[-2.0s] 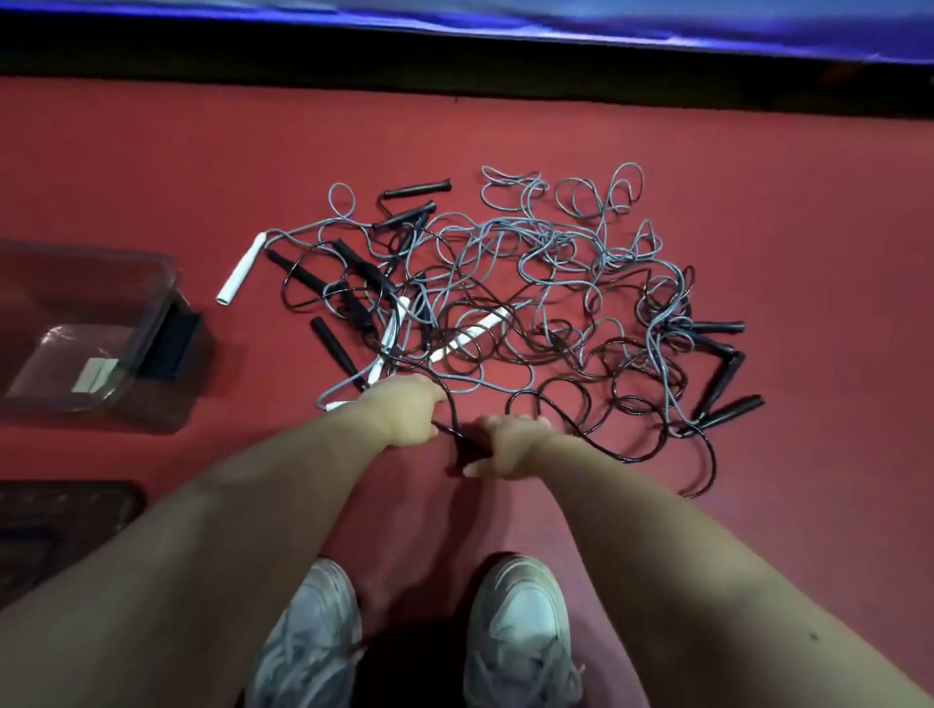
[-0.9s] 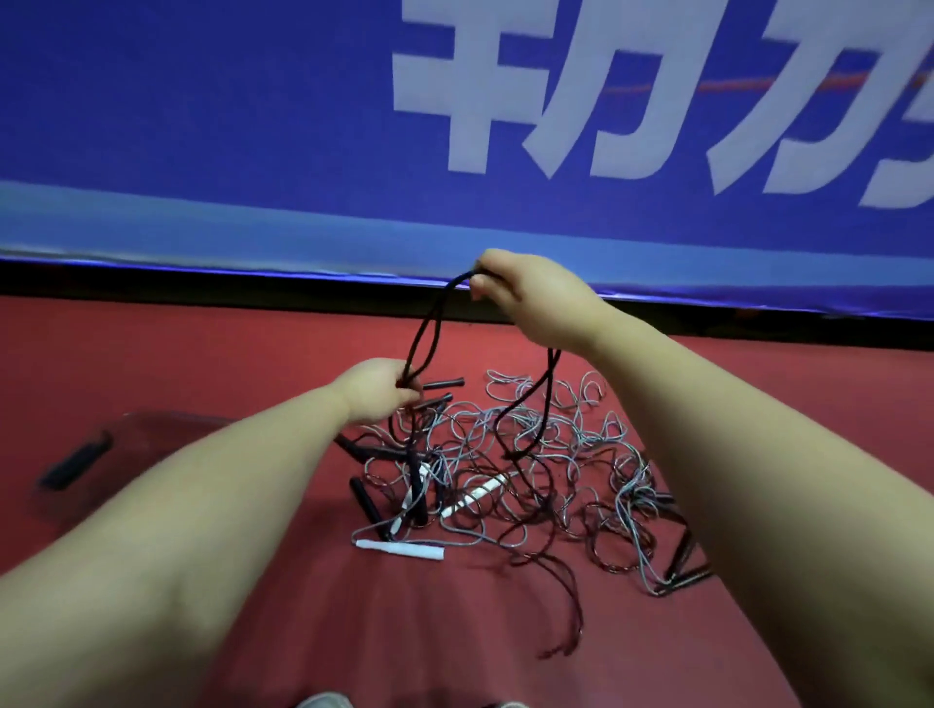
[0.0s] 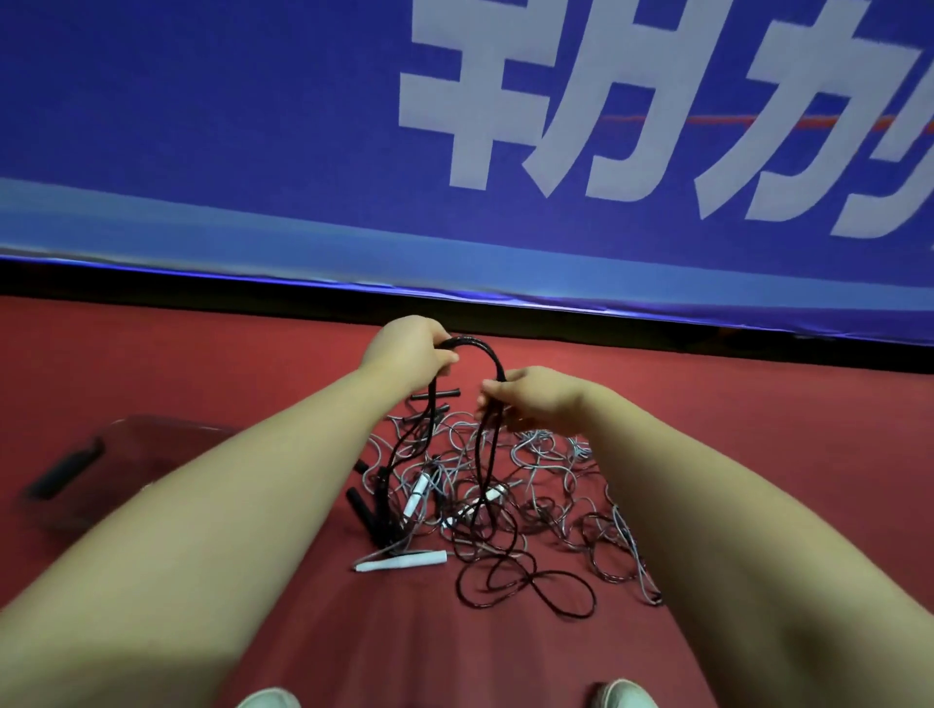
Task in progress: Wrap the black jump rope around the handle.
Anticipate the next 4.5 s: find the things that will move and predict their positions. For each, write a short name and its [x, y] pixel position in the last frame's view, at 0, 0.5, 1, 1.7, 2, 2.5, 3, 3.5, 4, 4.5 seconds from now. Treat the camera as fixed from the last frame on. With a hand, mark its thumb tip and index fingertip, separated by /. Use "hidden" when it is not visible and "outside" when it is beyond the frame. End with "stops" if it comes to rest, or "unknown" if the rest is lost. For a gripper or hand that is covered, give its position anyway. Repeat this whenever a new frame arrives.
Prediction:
black jump rope: [482, 445] [511, 431] [491, 462] [473, 450] [442, 461] [431, 449] [419, 462] [439, 456] [442, 459] [454, 459]
left hand: [454, 354]/[448, 365] [435, 468]/[429, 473] [471, 390]/[468, 397] [442, 431]/[447, 436] [444, 375]/[448, 378] [438, 351]/[437, 352] [421, 358]/[419, 365] [441, 410]/[446, 412] [451, 415]/[451, 414] [456, 420]/[461, 417]
right hand: [478, 386]/[478, 405] [555, 316]/[547, 321] [487, 399]/[484, 378] [514, 336]/[511, 331] [502, 412]/[506, 412] [441, 473]/[448, 453] [441, 472]/[448, 475] [451, 399]/[469, 407] [455, 401]/[461, 409] [460, 396]/[468, 404]

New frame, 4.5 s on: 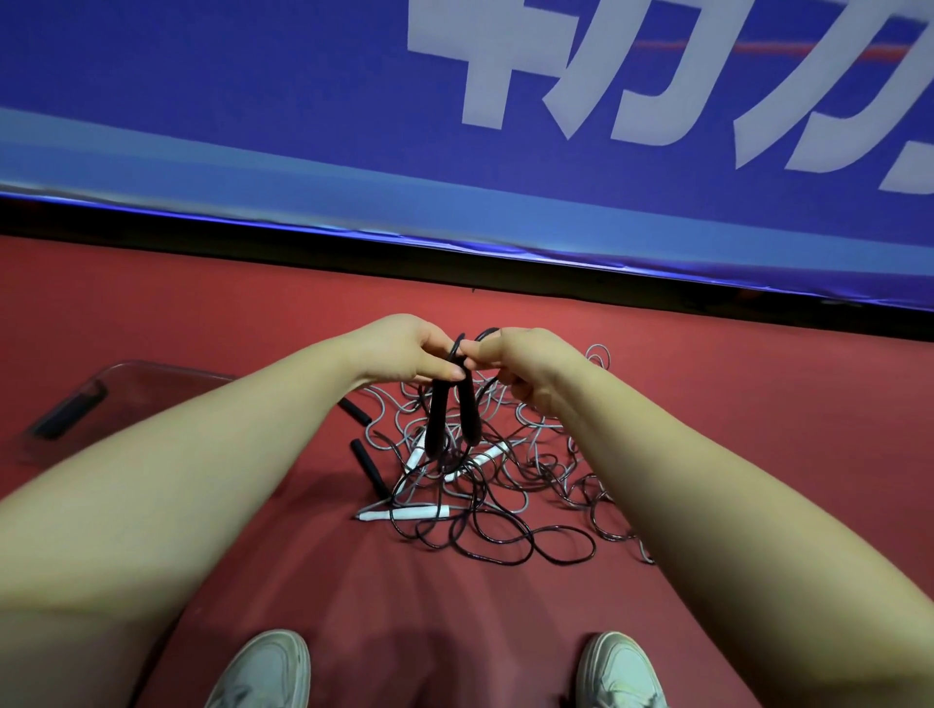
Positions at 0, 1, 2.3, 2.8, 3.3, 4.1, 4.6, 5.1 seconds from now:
black jump rope: [454, 416] [455, 385] [479, 384] [454, 360] [442, 353] [428, 351] [415, 322] [414, 298]
left hand: [458, 376]/[463, 373] [443, 364]/[456, 348] [468, 349]/[481, 340] [440, 301]/[442, 294] [433, 297]/[441, 293] [433, 310]/[436, 308] [411, 283]/[404, 288] [384, 271]/[388, 255]
right hand: [463, 351]/[470, 360] [472, 305]/[469, 337] [461, 310]/[460, 316] [490, 341]/[472, 345] [465, 414]/[460, 380] [444, 403]/[444, 394] [455, 298]/[436, 323] [434, 304]/[454, 307]

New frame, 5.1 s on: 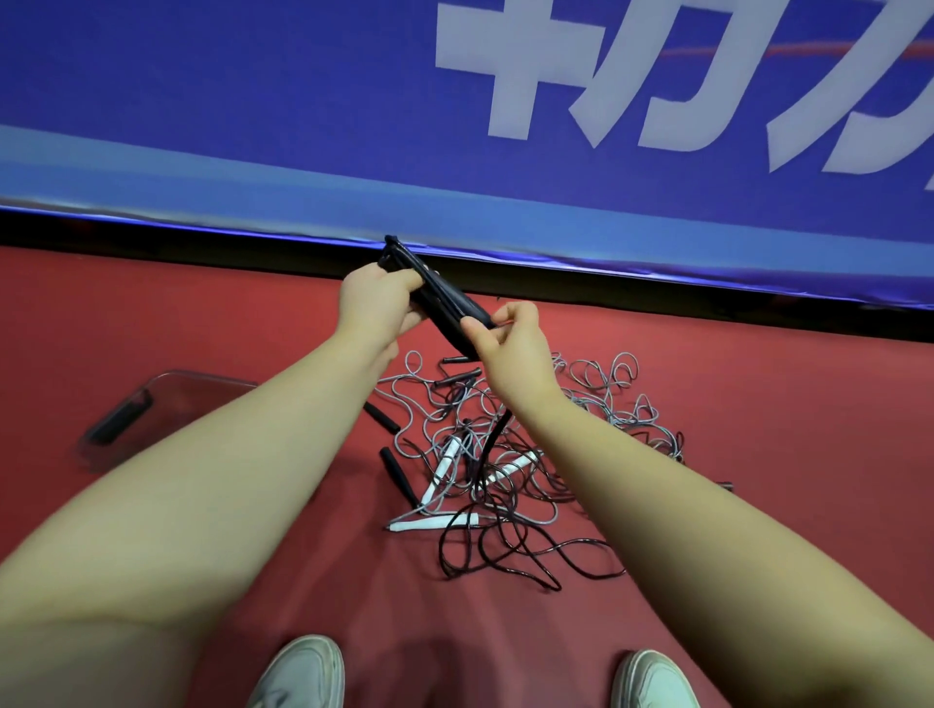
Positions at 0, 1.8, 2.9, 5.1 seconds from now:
black jump rope: [450, 309] [444, 432] [452, 409] [470, 413]
left hand: [420, 283]/[425, 268] [446, 420]/[446, 429] [452, 406]/[464, 409] [473, 422]/[481, 418]
right hand: [469, 315]/[489, 318] [474, 387]/[460, 376] [474, 378]/[465, 374] [492, 357]/[491, 344]

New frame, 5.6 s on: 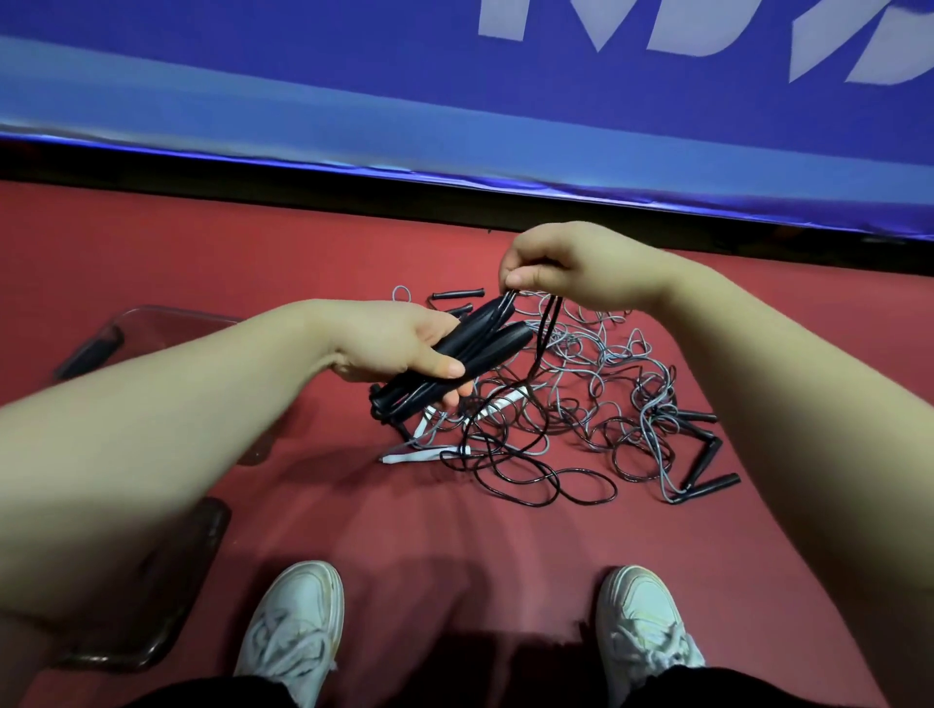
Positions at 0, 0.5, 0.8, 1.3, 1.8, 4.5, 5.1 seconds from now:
black jump rope: [467, 355] [446, 280] [421, 274] [446, 296] [478, 378] [447, 233] [442, 254]
right hand: [502, 282]/[502, 291] [500, 276]/[479, 291] [500, 274]/[490, 301] [481, 329]/[473, 287] [514, 356]/[501, 342] [493, 240]/[484, 268] [509, 286]/[500, 285]

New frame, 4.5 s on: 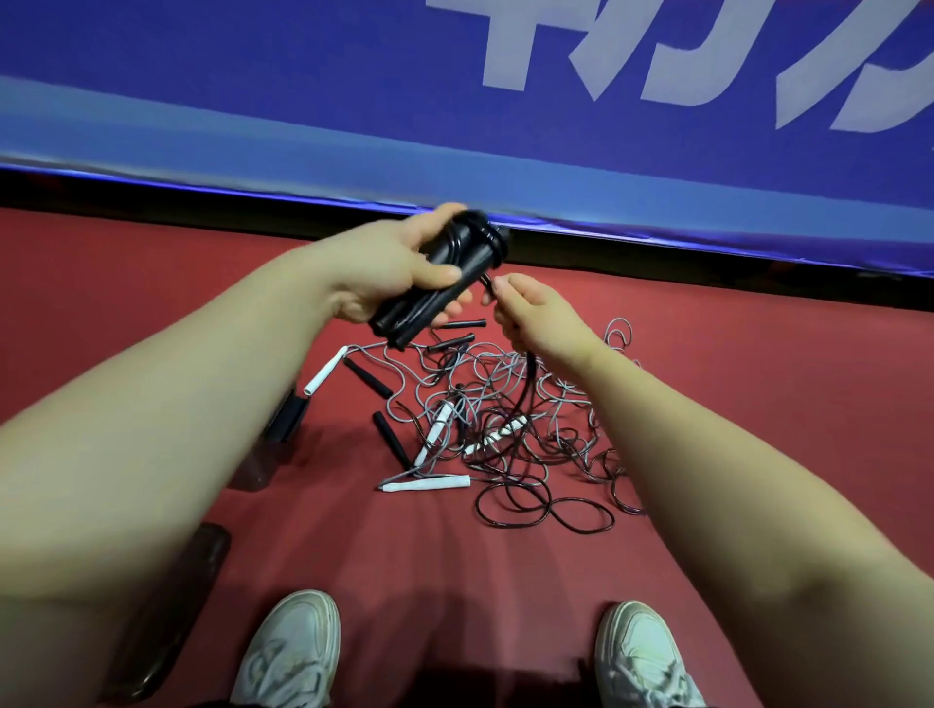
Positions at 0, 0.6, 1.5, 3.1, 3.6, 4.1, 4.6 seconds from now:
black jump rope: [450, 274] [445, 292] [450, 319] [458, 233] [452, 270] [451, 271] [444, 262]
left hand: [453, 273]/[471, 207] [438, 304]/[447, 240] [445, 327]/[472, 268] [463, 259]/[472, 245] [450, 283]/[476, 255] [452, 280]/[476, 252] [445, 267]/[452, 247]
right hand: [493, 280]/[484, 307] [508, 323]/[500, 321] [505, 296]/[493, 288] [507, 294]/[497, 326] [518, 337]/[502, 352] [486, 295]/[466, 318] [535, 290]/[508, 266]

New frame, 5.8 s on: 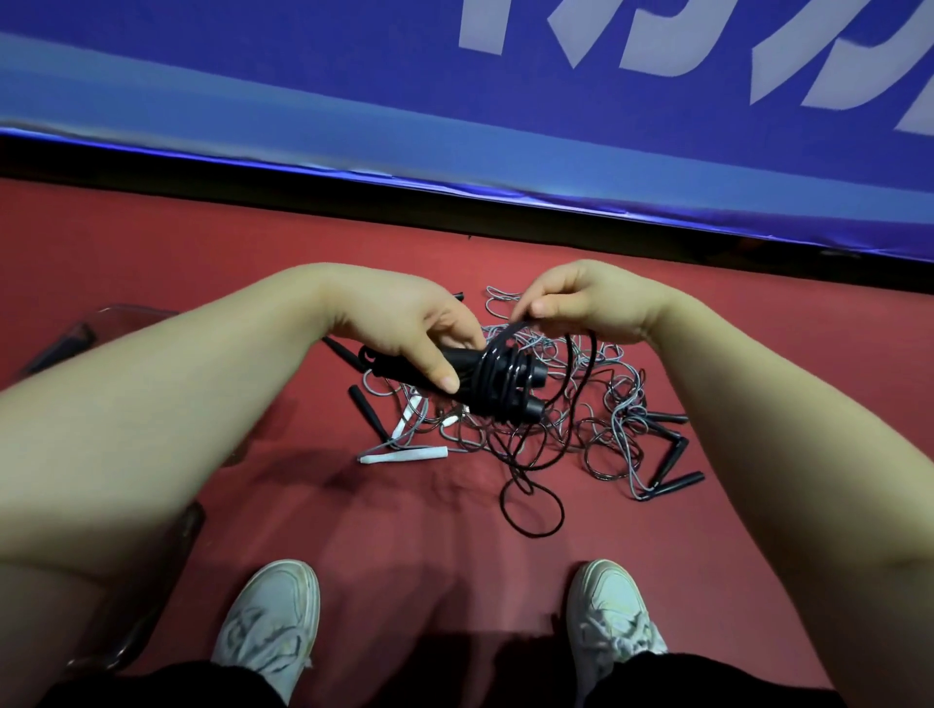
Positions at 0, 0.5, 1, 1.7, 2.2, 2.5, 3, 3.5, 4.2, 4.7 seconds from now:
black jump rope: [482, 380] [482, 363] [475, 262] [421, 248] [436, 242] [438, 225] [414, 252] [465, 334] [491, 384] [514, 331]
left hand: [454, 398]/[474, 384] [451, 380]/[470, 371] [475, 282]/[474, 256] [419, 261]/[426, 226] [434, 253]/[441, 230] [432, 240]/[436, 214] [413, 269]/[401, 236] [457, 348]/[460, 309] [467, 394]/[476, 372] [489, 343]/[501, 299]
right hand: [517, 319]/[512, 329] [499, 324]/[494, 322] [483, 294]/[480, 291] [474, 304]/[473, 328] [500, 345]/[489, 304] [456, 292]/[435, 310] [467, 274]/[456, 267] [465, 297]/[471, 276] [491, 337]/[485, 331] [532, 331]/[539, 341]

